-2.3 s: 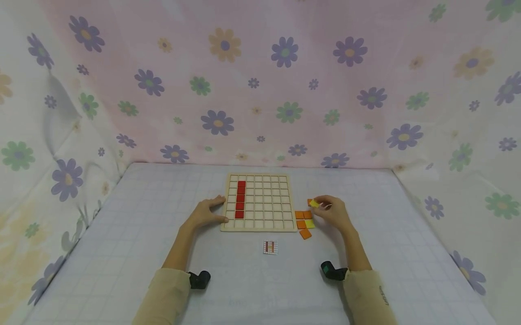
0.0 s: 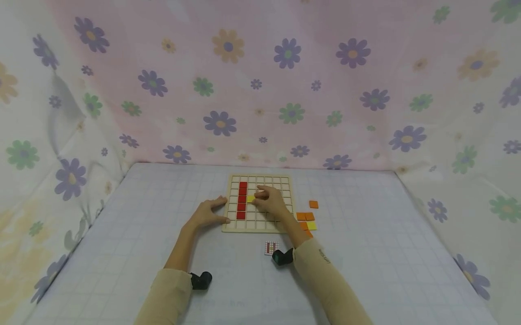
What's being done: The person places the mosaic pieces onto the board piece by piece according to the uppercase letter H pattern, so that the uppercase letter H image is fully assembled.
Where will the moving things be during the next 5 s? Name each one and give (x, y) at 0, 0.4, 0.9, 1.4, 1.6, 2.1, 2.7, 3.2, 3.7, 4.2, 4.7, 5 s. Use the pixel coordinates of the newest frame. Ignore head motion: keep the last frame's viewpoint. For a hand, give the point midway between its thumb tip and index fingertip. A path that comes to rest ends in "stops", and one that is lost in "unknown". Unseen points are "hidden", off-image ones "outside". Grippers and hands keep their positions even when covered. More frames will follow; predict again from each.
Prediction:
yellow square tile: (312, 226) (312, 226) (312, 226) (312, 226) (312, 225) (314, 221) (316, 220) (303, 205) (279, 196) (262, 196) stops
right hand: (260, 194) (283, 198) (320, 215) (319, 228) (319, 228) (322, 225) (322, 221) (307, 207) (282, 198) (266, 198) stops

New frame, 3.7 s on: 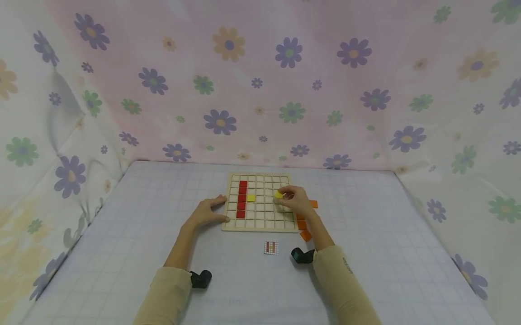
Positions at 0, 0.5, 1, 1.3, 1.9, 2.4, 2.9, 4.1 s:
yellow square tile: (278, 195) (262, 195) (260, 197) stops
right hand: (282, 197) (266, 197) (264, 197) (263, 198) (265, 197) (279, 196) (320, 200) (315, 203)

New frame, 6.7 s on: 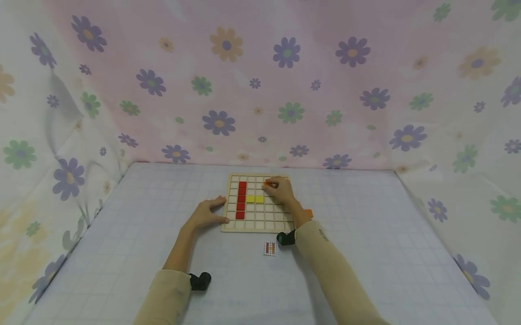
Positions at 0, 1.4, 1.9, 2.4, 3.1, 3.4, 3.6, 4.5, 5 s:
orange square tile: (309, 213) (309, 213) (309, 213) (310, 214) (312, 211) (310, 207) (305, 202) (270, 192) (269, 193)
right hand: (269, 184) (312, 200) (316, 215) (316, 216) (319, 214) (316, 210) (310, 205) (275, 194) (273, 193)

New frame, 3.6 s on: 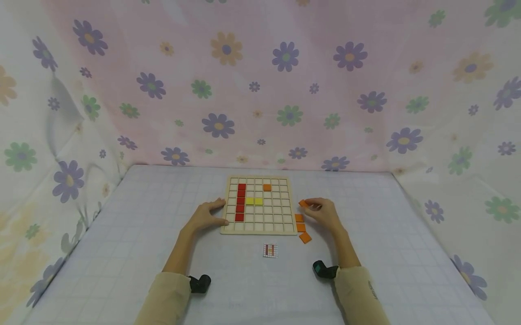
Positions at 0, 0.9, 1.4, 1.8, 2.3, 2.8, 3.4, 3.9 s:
orange square tile: (304, 204) (269, 194) stops
orange square tile: (299, 218) (299, 218) (299, 218) (299, 218) (299, 218) (299, 218) (300, 218) (304, 209)
orange square tile: (300, 227) (300, 227) (300, 227) (300, 227) (300, 227) (300, 227) (301, 226) (307, 218)
right hand: (309, 207) (274, 196) (272, 195) (274, 193) (286, 195) (308, 210) (304, 223) (310, 216)

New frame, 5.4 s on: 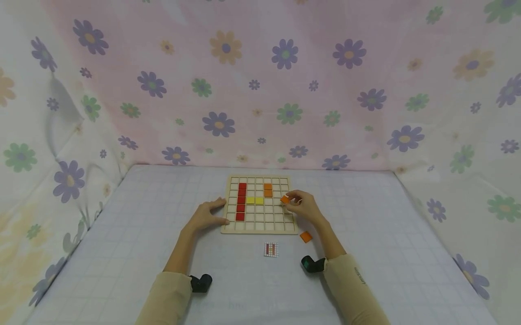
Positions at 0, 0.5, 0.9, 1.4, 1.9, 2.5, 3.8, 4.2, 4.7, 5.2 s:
orange square tile: hidden (305, 207) (305, 207) (305, 207) (303, 207) (302, 207) (301, 207) (285, 202) (267, 203) (268, 207)
orange square tile: (286, 200) (271, 197) (268, 200) stops
right hand: (291, 202) (277, 199) (274, 201) (273, 202) (297, 197) (308, 208) (307, 207) (291, 203) (271, 204) (271, 208)

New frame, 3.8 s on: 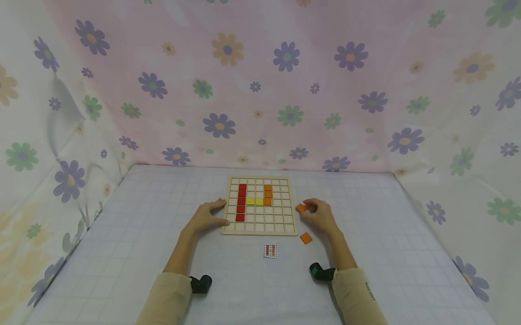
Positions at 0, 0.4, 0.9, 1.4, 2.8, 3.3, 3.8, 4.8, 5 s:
orange square tile: (301, 209) (286, 203) (267, 205) (268, 208) stops
right hand: (308, 209) (291, 204) (272, 205) (272, 209) (269, 210) (270, 208) (273, 208) (273, 200) (280, 200)

